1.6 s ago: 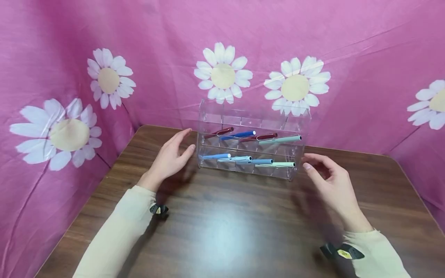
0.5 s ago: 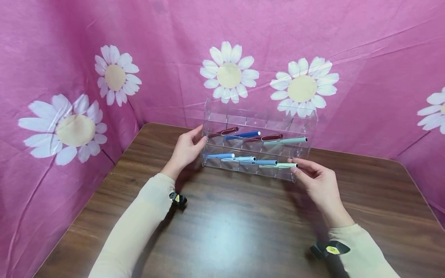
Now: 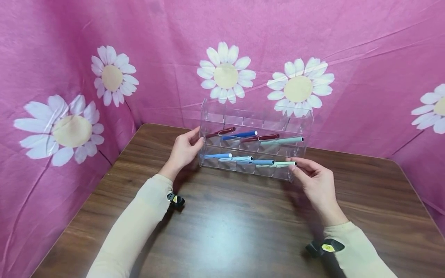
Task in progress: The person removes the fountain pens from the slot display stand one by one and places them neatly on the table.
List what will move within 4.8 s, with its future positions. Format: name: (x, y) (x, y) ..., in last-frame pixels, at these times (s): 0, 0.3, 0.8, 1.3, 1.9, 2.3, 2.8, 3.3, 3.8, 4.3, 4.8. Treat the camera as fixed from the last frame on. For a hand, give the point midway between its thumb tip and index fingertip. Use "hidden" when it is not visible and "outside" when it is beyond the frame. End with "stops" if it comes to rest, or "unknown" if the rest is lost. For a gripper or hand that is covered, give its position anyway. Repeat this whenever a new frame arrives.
pale mint green fountain pen: (278, 164) (283, 162) (295, 158) (307, 160) (310, 172) (312, 181) (313, 190) (310, 199) (306, 200) stops
right hand: (296, 163) (302, 159) (319, 150) (336, 146) (334, 151) (331, 156) (323, 165) (315, 173) (311, 178) stops

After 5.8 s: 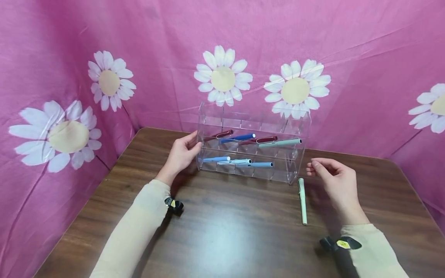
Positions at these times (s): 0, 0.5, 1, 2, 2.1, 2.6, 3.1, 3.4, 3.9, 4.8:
sage green fountain pen: (280, 144) (280, 144) (280, 144) (280, 144) (280, 144) (280, 144) (283, 143) (287, 141) (291, 139) (307, 138)
right hand: (318, 162) (316, 158) (315, 151) (309, 142) (307, 141) (304, 140) (309, 137) (313, 135) (320, 132) (342, 128)

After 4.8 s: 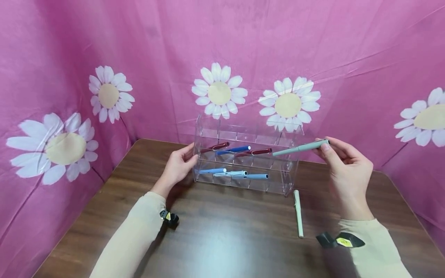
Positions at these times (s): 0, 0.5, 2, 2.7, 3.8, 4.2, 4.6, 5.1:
sage green fountain pen: (300, 148) (308, 155) (316, 185) (314, 198) (308, 213) (305, 214) stops
right hand: (332, 139) (336, 139) (329, 161) (323, 174) (310, 191) (309, 193) (311, 194) (317, 185)

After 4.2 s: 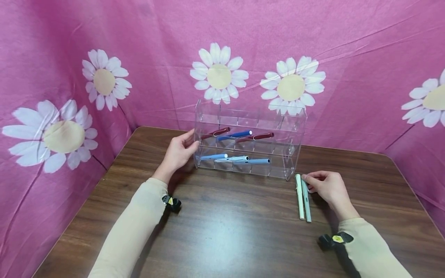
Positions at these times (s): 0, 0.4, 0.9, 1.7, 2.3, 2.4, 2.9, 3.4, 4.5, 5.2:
right hand: (311, 179) (313, 179) (319, 171) (318, 157) (310, 150) (308, 149) (303, 145) (295, 142) (282, 135) (276, 134)

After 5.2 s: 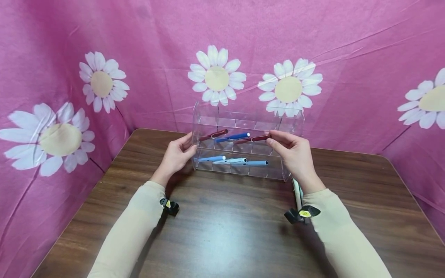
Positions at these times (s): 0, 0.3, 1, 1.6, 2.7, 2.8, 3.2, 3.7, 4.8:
dark red fountain pen: (252, 140) (253, 140) (254, 138) (259, 136) (273, 132) (276, 132) (283, 134) (293, 136) (303, 156)
right hand: (273, 135) (271, 136) (274, 134) (281, 132) (301, 125) (303, 126) (312, 125) (322, 123) (323, 132)

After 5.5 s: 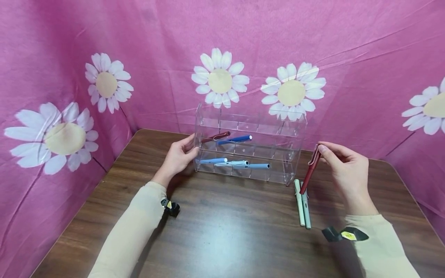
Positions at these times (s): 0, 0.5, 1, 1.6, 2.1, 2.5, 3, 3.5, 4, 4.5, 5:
dark red fountain pen: (311, 169) (312, 178) (315, 188) (316, 202) (315, 205) (315, 208) (314, 210) stops
right hand: (327, 145) (326, 153) (323, 163) (320, 176) (321, 181) (317, 186) (316, 189) (318, 188) (325, 179) (322, 174) (313, 170)

